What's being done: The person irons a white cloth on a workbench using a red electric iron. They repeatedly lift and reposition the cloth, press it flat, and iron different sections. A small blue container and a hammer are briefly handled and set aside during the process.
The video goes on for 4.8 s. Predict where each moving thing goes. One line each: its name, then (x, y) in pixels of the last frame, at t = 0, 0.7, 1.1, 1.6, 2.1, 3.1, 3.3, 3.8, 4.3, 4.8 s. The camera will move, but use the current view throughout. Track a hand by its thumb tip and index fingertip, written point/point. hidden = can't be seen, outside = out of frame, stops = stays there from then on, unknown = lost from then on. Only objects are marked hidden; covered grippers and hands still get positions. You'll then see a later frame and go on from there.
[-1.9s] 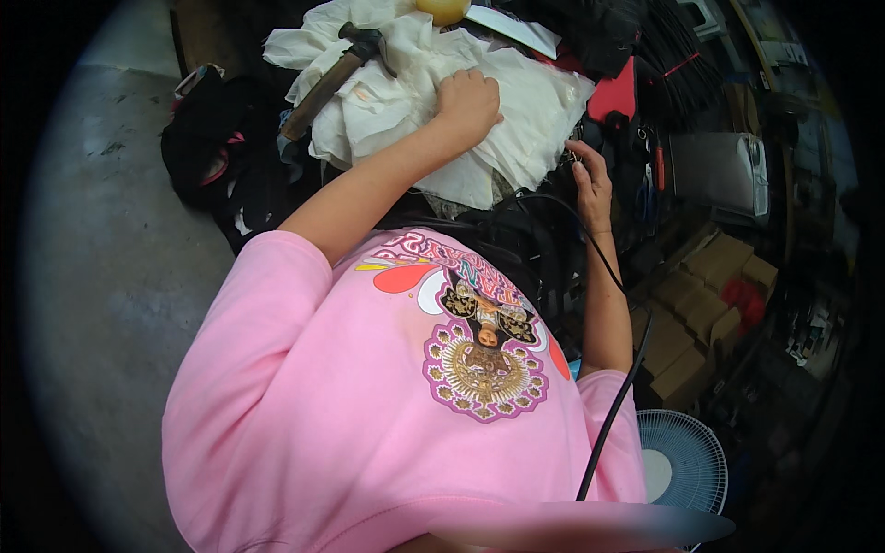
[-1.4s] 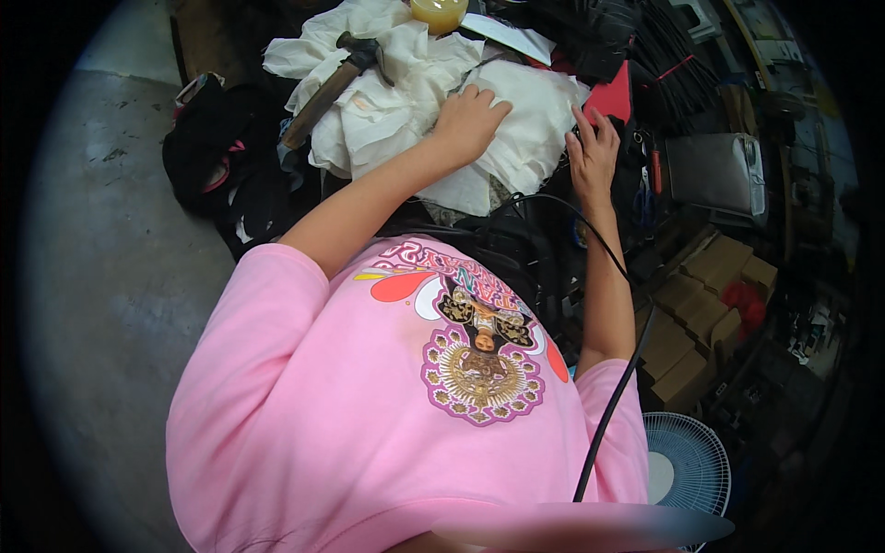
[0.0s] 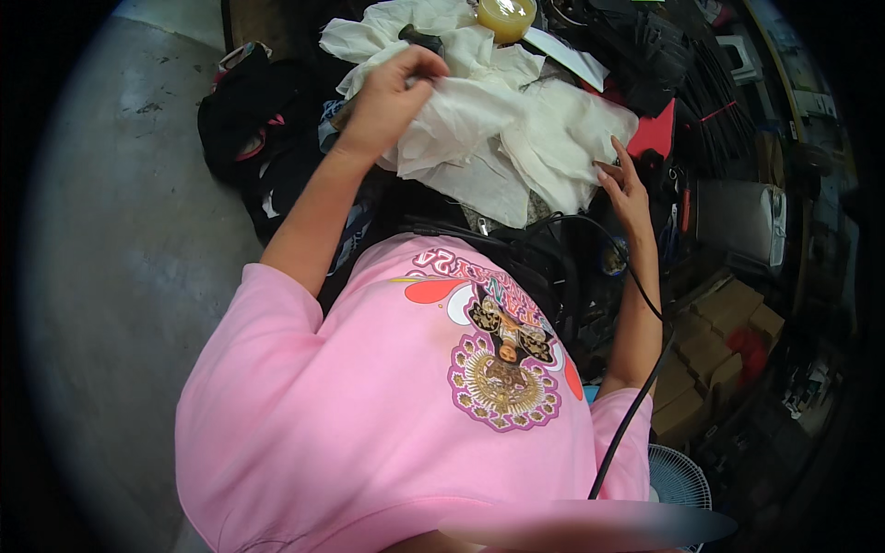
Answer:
wooden-handled hammer: (412, 46) (395, 71) (396, 75) (405, 59) (406, 88) (399, 95) stops
white cloth sheet: (459, 122) (427, 109) (427, 109) (431, 114) (452, 113) stops
left hand: (427, 85)/(444, 74) (386, 75)/(388, 57) (367, 114)/(367, 82) (393, 64)/(383, 56) (393, 130)/(381, 99) (516, 160)/(522, 153) (573, 174)/(593, 150) (514, 169)/(519, 164) (538, 177)/(548, 152) (528, 194)/(553, 152)
right hand: (599, 174)/(613, 140) (628, 106)/(617, 71) (450, 166)/(409, 123) (429, 139)/(416, 96) (485, 136)/(459, 92) (620, 143)/(612, 125) (617, 140)/(612, 120) (608, 160)/(608, 128) (608, 159)/(608, 126) (548, 24)/(514, 3)

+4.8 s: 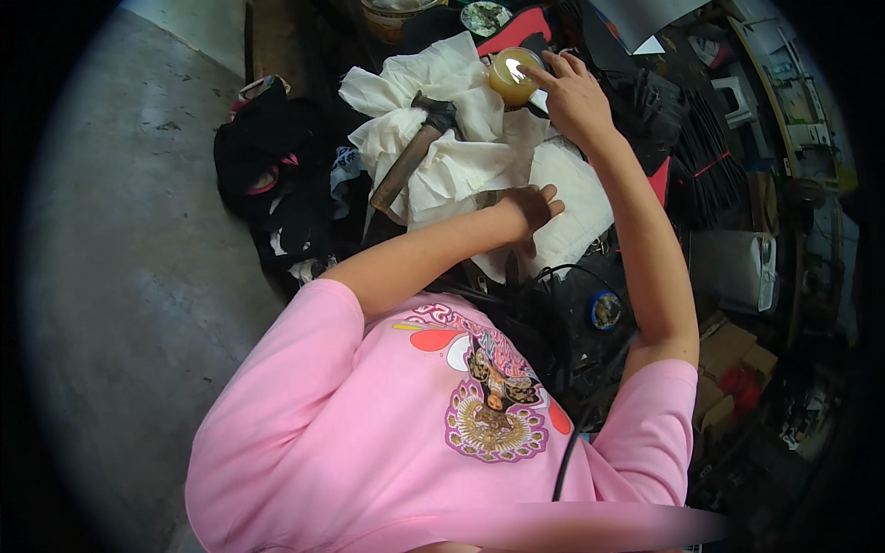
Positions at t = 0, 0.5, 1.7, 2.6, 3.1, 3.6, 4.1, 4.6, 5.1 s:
left hand: (526, 251)/(552, 210) (524, 252)/(550, 210) (521, 247)/(550, 195) (561, 204)/(587, 181) (567, 200)/(590, 188) (571, 201)/(594, 189) (565, 209)/(586, 193) (540, 215)/(565, 199) (531, 222)/(560, 207)
right hand: (553, 86)/(523, 64) (566, 113)/(543, 93) (578, 211)/(599, 193) (567, 213)/(588, 195) (578, 226)/(586, 210) (586, 237)/(586, 216) (558, 255)/(555, 235) (550, 277)/(546, 262) (589, 217)/(597, 195)

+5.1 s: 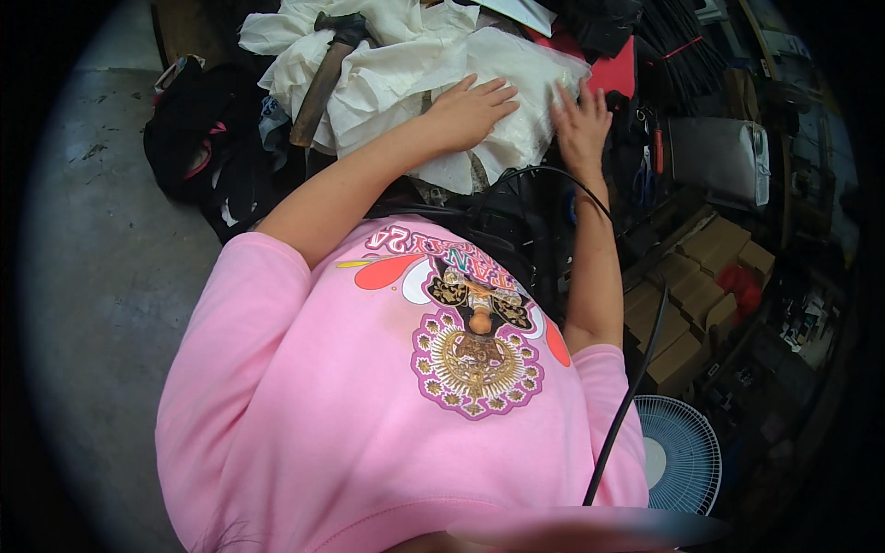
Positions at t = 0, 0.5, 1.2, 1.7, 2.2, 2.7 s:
left hand: (485, 123)/(515, 101) (473, 125)/(508, 112) (477, 124)/(508, 111) (473, 127)/(510, 111) (485, 105)/(487, 92) (517, 109)/(514, 101)
right hand: (550, 107)/(555, 83) (588, 118)/(592, 101) (551, 123)/(557, 98) (540, 130)/(549, 108) (548, 140)/(564, 111) (547, 138)/(587, 108)

